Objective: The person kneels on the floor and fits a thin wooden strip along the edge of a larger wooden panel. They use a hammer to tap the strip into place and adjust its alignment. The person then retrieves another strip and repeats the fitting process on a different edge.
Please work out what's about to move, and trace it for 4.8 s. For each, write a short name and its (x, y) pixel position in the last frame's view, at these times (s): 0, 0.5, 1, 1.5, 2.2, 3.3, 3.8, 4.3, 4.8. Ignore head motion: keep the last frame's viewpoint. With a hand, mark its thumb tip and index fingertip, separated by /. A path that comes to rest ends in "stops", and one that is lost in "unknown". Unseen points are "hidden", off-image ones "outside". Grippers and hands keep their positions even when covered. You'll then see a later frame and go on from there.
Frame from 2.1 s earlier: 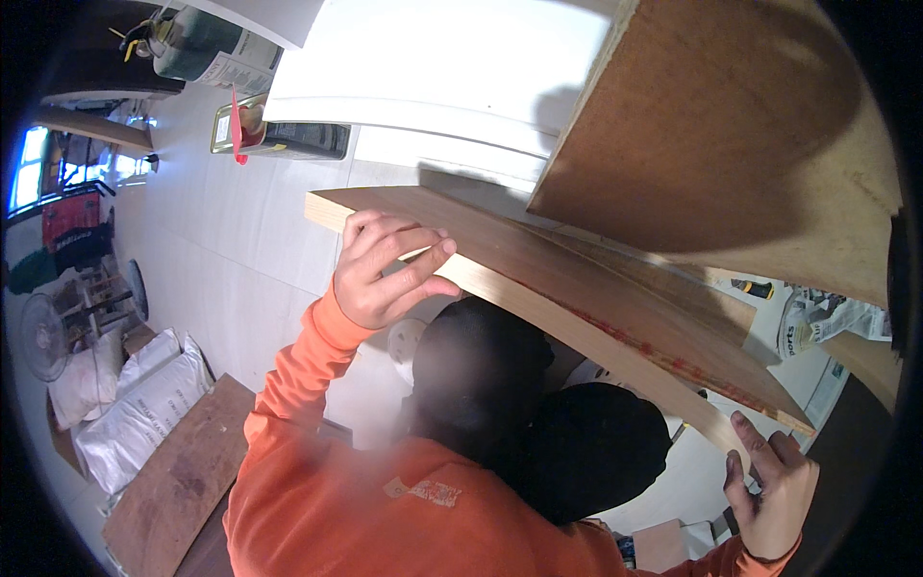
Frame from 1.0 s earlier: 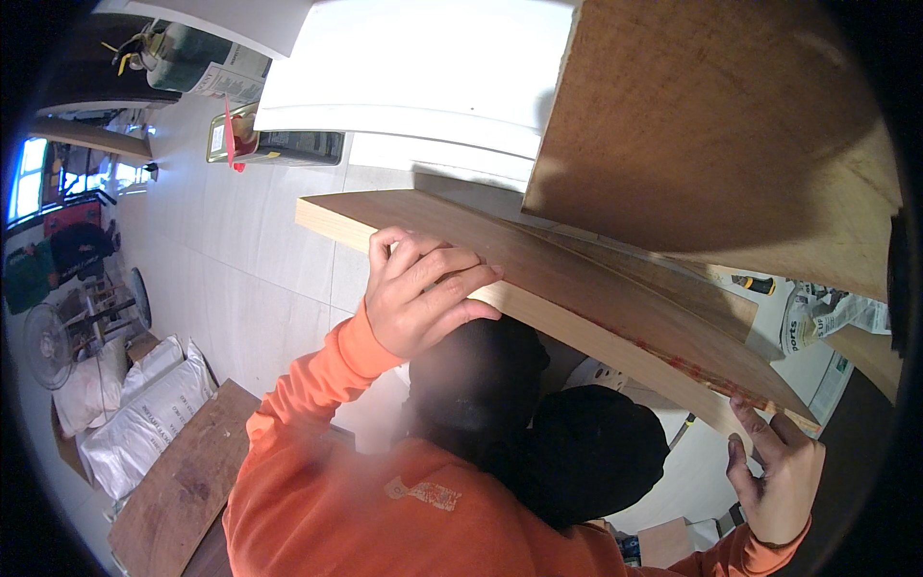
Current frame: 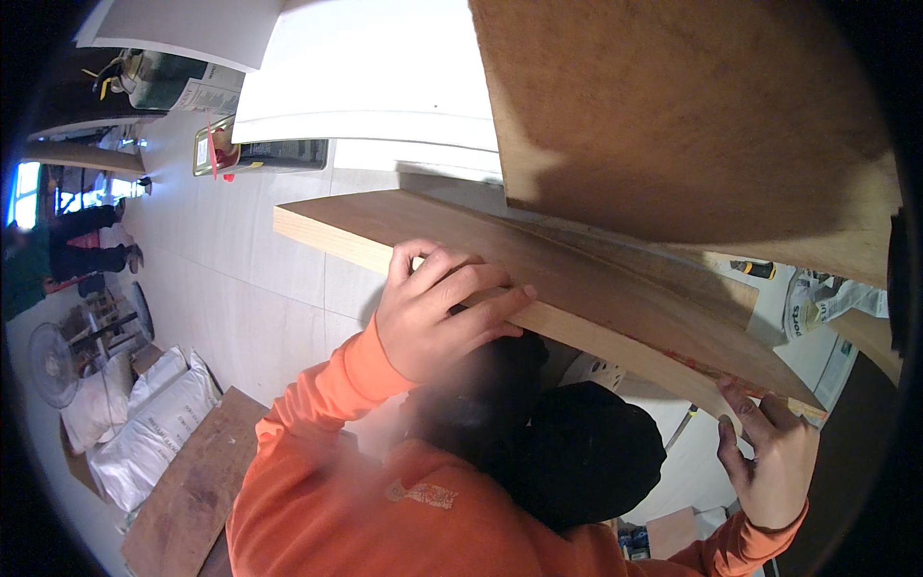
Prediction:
thin pale wood edging strip: (548, 323) (558, 324) (549, 312) (495, 289) (494, 288) (597, 325) (605, 333) stops
long brown plywood panel: (548, 271) (553, 272) (551, 278) (507, 267) (505, 265) (602, 287) (611, 294) stops
left hand: (505, 331)/(521, 289) (530, 340)/(543, 298) (519, 326)/(536, 292) (304, 232)/(306, 203) (301, 217)/(300, 194) (292, 227)/(290, 186) (487, 324)/(529, 266) (570, 346)/(580, 327) (518, 256)/(507, 248)
right hand: (738, 438)/(737, 385) (741, 439)/(740, 383) (741, 432)/(740, 382) (740, 420)/(739, 379) (742, 426)/(742, 383) (732, 431)/(739, 384) (731, 420)/(734, 373) (730, 413)/(733, 365) (729, 416)/(732, 365)

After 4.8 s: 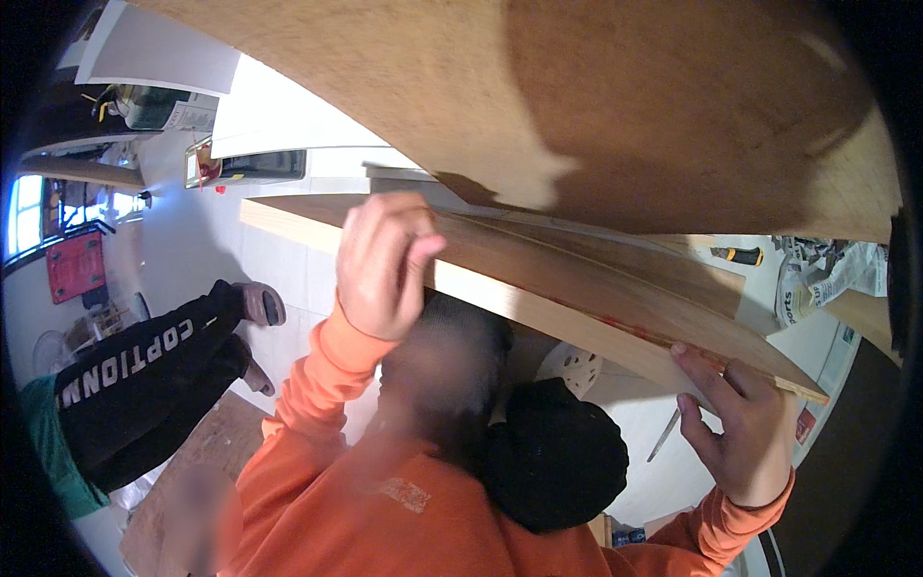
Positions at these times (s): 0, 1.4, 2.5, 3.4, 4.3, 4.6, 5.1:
thin pale wood edging strip: (526, 310) (554, 319) (561, 323) (559, 319) (610, 344) (615, 330) (672, 349)
long brown plywood panel: (526, 270) (556, 273) (567, 277) (565, 273) (608, 295) (614, 294) (678, 327)
left hand: (436, 240)/(426, 233) (517, 332)/(529, 286) (515, 338)/(527, 288) (512, 332)/(521, 290) (586, 359)/(602, 318) (620, 365)/(641, 340) (622, 346)/(639, 332)
right hand: (691, 404)/(686, 346) (685, 391)/(677, 342) (678, 384)/(672, 335) (677, 379)/(667, 337) (672, 382)/(668, 341) (671, 374)/(672, 331) (759, 437)/(778, 418)

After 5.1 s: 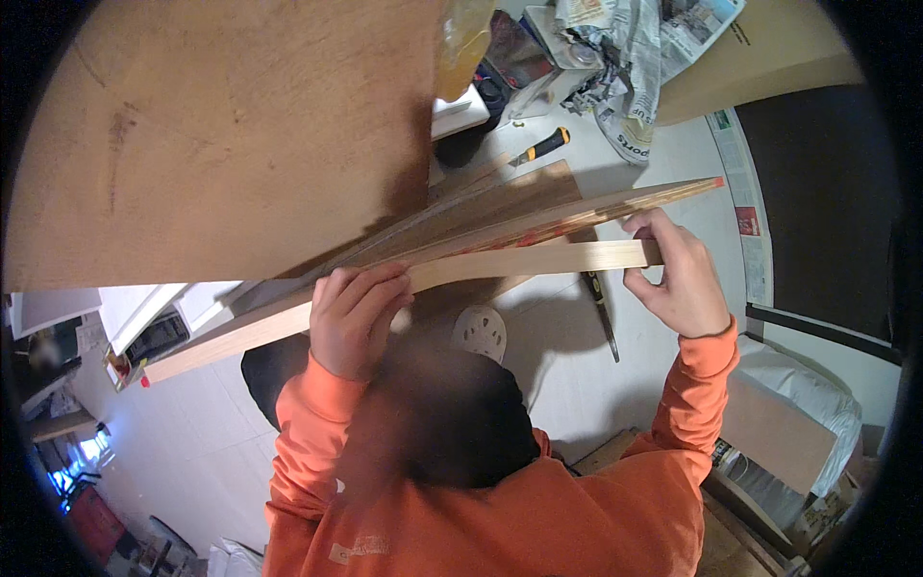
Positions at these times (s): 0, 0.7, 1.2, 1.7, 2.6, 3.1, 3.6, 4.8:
thin pale wood edging strip: (440, 271) (455, 268) (440, 283) (442, 289) (451, 290) (460, 286) (466, 283) (482, 279)
long brown plywood panel: (440, 251) (456, 248) (431, 247) (429, 247) (434, 246) (444, 235) (451, 231) (484, 228)
left hand: (404, 300)/(402, 280) (417, 314)/(409, 279) (438, 308)/(418, 268) (439, 310)/(422, 270) (454, 322)/(427, 275) (493, 295)/(480, 252) (499, 293)/(483, 250) (587, 253)/(588, 221)
right hand: (630, 269)/(633, 238) (642, 222)/(689, 215) (650, 222)/(686, 220) (653, 225)/(680, 223) (647, 220)/(675, 221) (639, 217)/(669, 218) (636, 215)/(669, 212) (652, 213)/(664, 211)

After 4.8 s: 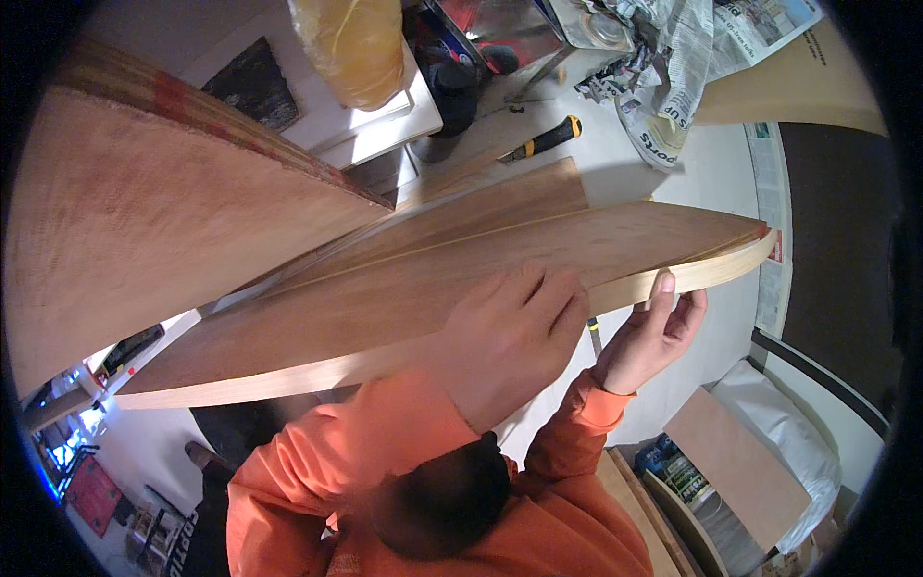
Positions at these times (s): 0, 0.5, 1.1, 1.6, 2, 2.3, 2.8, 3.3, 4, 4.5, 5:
thin pale wood edging strip: (425, 351) (438, 351) (461, 347) (469, 346) (467, 348) (468, 348) (466, 349) (464, 349) (464, 346) (461, 352) (463, 343)
long brown plywood panel: (425, 296) (444, 290) (463, 281) (466, 279) (467, 277) (468, 275) (471, 272) (476, 268) (476, 269) (470, 272) (460, 280)
left hand: (567, 339)/(575, 301) (593, 328)/(588, 304) (620, 310)/(622, 288) (624, 313)/(628, 282) (622, 315)/(629, 282) (623, 316)/(631, 284) (617, 316)/(624, 291) (613, 317)/(619, 290) (619, 319)/(633, 281) (618, 319)/(627, 286) (622, 314)/(630, 279)
right hand: (671, 277)/(687, 270) (698, 276)/(708, 271) (710, 269)/(713, 262) (761, 245)/(759, 244) (759, 250)/(757, 251) (761, 246)/(757, 240) (776, 238)/(772, 237) (774, 237)/(767, 231) (770, 236)/(764, 230) (772, 237)/(766, 231) (746, 263)/(750, 228)

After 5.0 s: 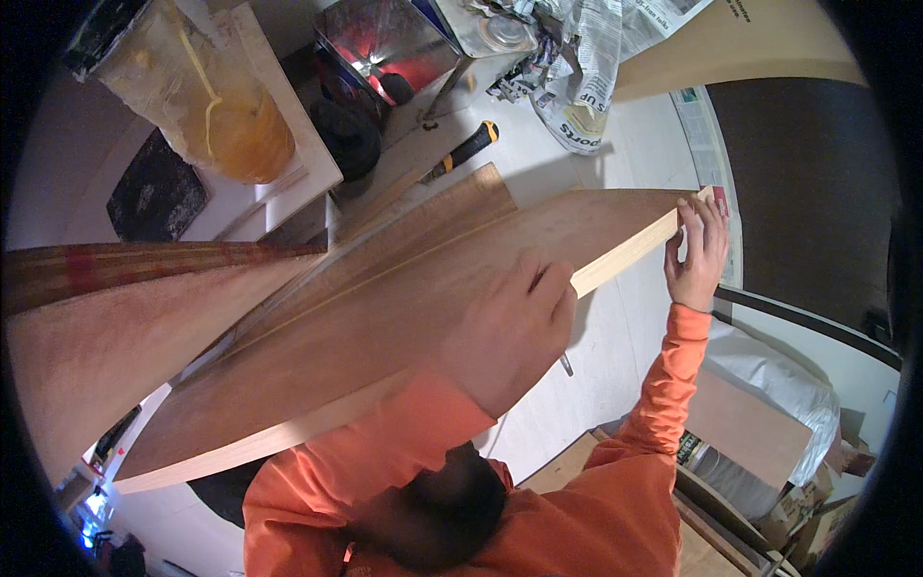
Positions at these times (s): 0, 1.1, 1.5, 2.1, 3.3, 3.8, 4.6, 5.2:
thin pale wood edging strip: (412, 374) (219, 403) (187, 442) (183, 425) (190, 342) (190, 395) (353, 347) (503, 302)
long brown plywood panel: (397, 314) (226, 409) (181, 434) (187, 429) (220, 363) (207, 407) (367, 357) (477, 295)
left hand: (558, 321)/(559, 287) (273, 430)/(260, 418) (119, 485)/(113, 457) (133, 477)/(120, 445) (131, 467)/(119, 461) (137, 462)/(126, 449) (309, 399)/(280, 355) (380, 384)/(344, 342)
right hand: (686, 235)/(685, 201) (524, 287)/(510, 264) (441, 334)/(417, 310) (422, 350)/(398, 326) (527, 255)/(502, 221) (435, 336)/(410, 305) (404, 353)/(395, 321) (679, 208)/(704, 186)

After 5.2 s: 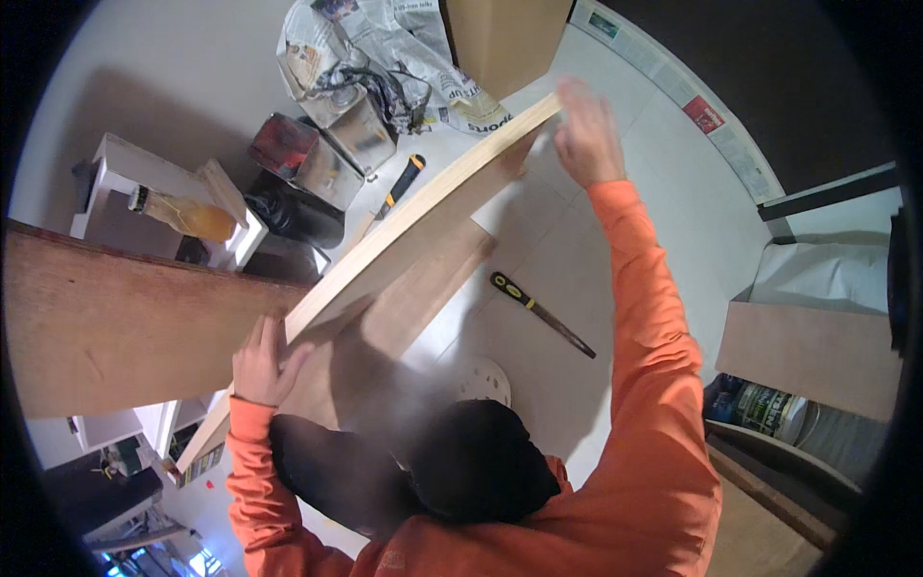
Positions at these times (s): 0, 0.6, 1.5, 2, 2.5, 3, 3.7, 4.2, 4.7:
thin pale wood edging strip: (353, 265) (354, 266) (359, 259) (359, 259) (353, 266) (351, 268) (317, 293) (286, 328) (250, 361)
long brown plywood panel: (378, 277) (368, 278) (374, 273) (372, 273) (369, 280) (365, 281) (335, 309) (303, 346) (269, 382)
metal file with black and yellow handle: (541, 313) (542, 311) (602, 115) (597, 124) (587, 133) (568, 151) (580, 137) (547, 139) (520, 161)
left hand: (309, 346)/(279, 316) (357, 301)/(317, 290) (358, 277)/(329, 281) (360, 278)/(332, 275) (363, 279)/(332, 274) (364, 278)/(334, 278) (296, 345)/(278, 327) (241, 402)/(225, 388) (219, 421)/(203, 420)
right hand: (570, 127)/(568, 89) (549, 319)/(560, 302) (622, 151)/(611, 157) (610, 155)/(605, 167) (604, 158)/(603, 172) (595, 173)/(597, 185) (602, 147)/(598, 136) (566, 142)/(577, 140) (546, 162)/(550, 154)

